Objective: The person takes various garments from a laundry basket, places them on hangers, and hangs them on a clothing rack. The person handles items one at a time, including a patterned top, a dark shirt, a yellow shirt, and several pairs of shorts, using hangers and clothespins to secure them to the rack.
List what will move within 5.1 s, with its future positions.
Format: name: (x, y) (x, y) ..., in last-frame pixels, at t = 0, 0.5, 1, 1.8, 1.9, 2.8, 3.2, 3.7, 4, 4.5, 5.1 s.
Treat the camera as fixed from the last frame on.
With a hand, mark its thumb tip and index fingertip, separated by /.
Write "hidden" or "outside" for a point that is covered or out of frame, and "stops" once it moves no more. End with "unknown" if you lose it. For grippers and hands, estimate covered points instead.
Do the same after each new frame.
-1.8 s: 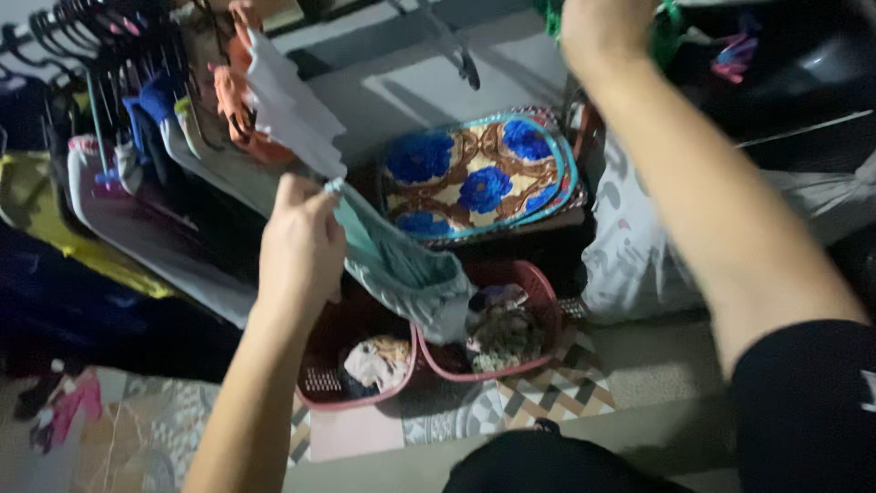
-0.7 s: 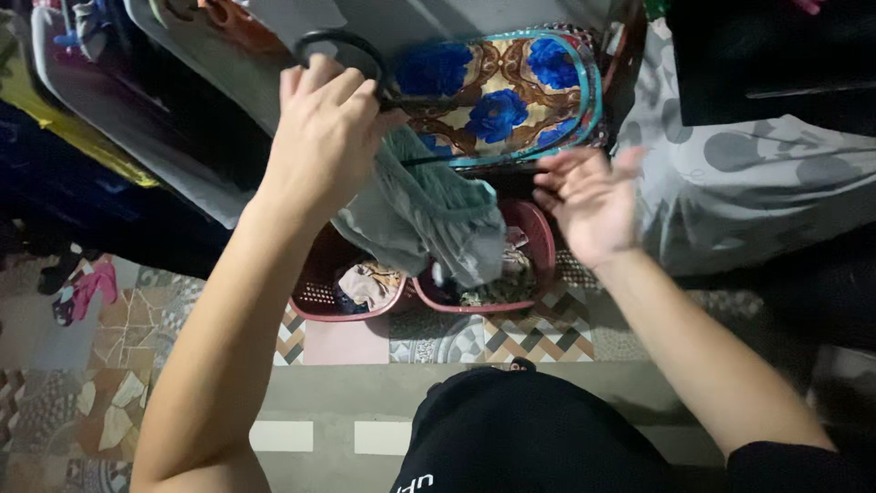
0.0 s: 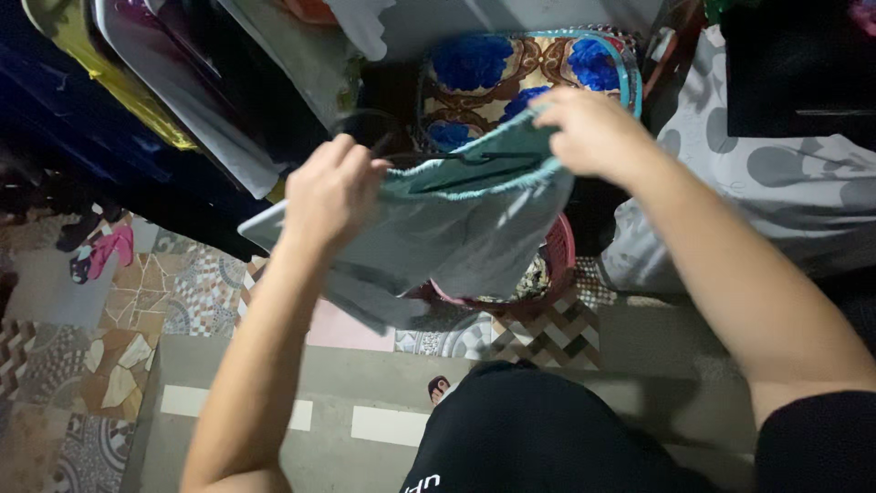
light teal shorts: (438, 226) (424, 216) (371, 231) (251, 197) (259, 205) (198, 227) (110, 189) (37, 73) (159, 109) (121, 34) hidden
black plastic hanger: (411, 156) (349, 163) (327, 170) (251, 150) (258, 158) (196, 158) (81, 111) outside hidden hidden hidden
yellow shirt: (116, 82) (116, 82) (116, 82) (116, 82) (116, 82) (24, 16) outside outside outside (99, 101) (99, 101)
dark olive garment: hidden hidden hidden (113, 70) (113, 70) (107, 67) (164, 5) outside (44, 20) (43, 49) hidden
left hand: (386, 164)/(362, 172) (326, 168)/(320, 190) (308, 174)/(305, 184) (154, 181)/(151, 156) (178, 190)/(174, 175) (114, 3)/outside outside (119, 49)/(85, 2) (166, 128)/(124, 74) (296, 190)/(266, 152) (434, 303)/(437, 303)
right hand: (561, 140)/(537, 128) (519, 133)/(497, 104) (451, 159)/(417, 140) (394, 179)/(382, 158) (389, 187)/(378, 168) (312, 262)/(300, 212) (210, 302)/(165, 297) (44, 103)/outside outside (208, 161)/(132, 104) (553, 316)/(557, 297)

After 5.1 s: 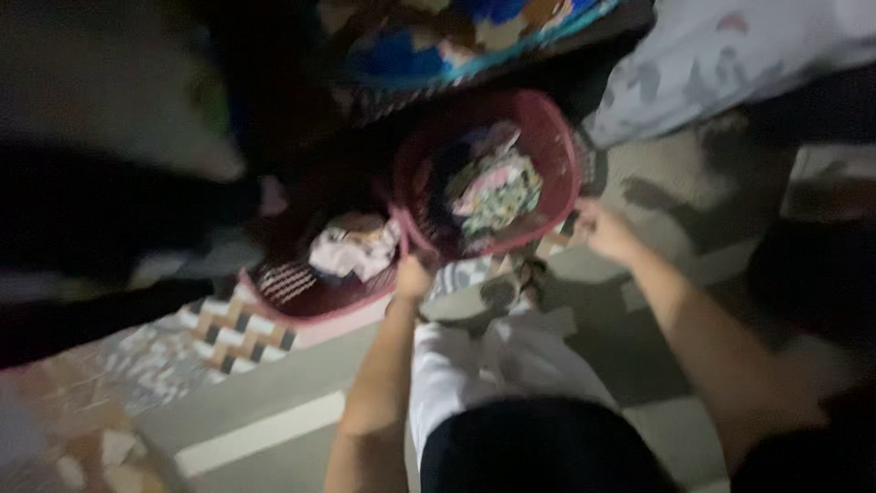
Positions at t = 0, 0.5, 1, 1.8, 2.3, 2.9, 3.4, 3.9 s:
camouflage shorts: (495, 192) (486, 167) (528, 129) (574, 189) (568, 211) (498, 270) (472, 221) (501, 170)
left hand: (433, 263)/(436, 260) (474, 210)/(475, 188) (480, 221)/(475, 211) (459, 215)/(462, 211) (472, 225)/(450, 167) (277, 175)/(258, 146) (159, 184)/(205, 182) (178, 186)/(252, 176)
right hand: (575, 226)/(570, 201) (528, 233)/(521, 222) (528, 245)/(521, 234) (487, 193)/(472, 182) (485, 218)/(501, 163) (611, 145)/(581, 140) outside outside

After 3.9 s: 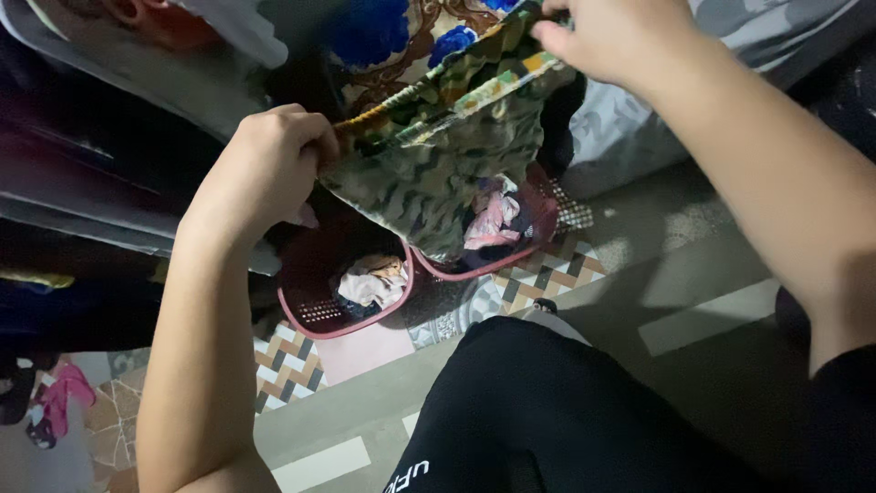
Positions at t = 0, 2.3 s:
camouflage shorts: (438, 151) outside
left hand: (306, 156)/(331, 156) outside
right hand: (538, 34)/(553, 16) outside

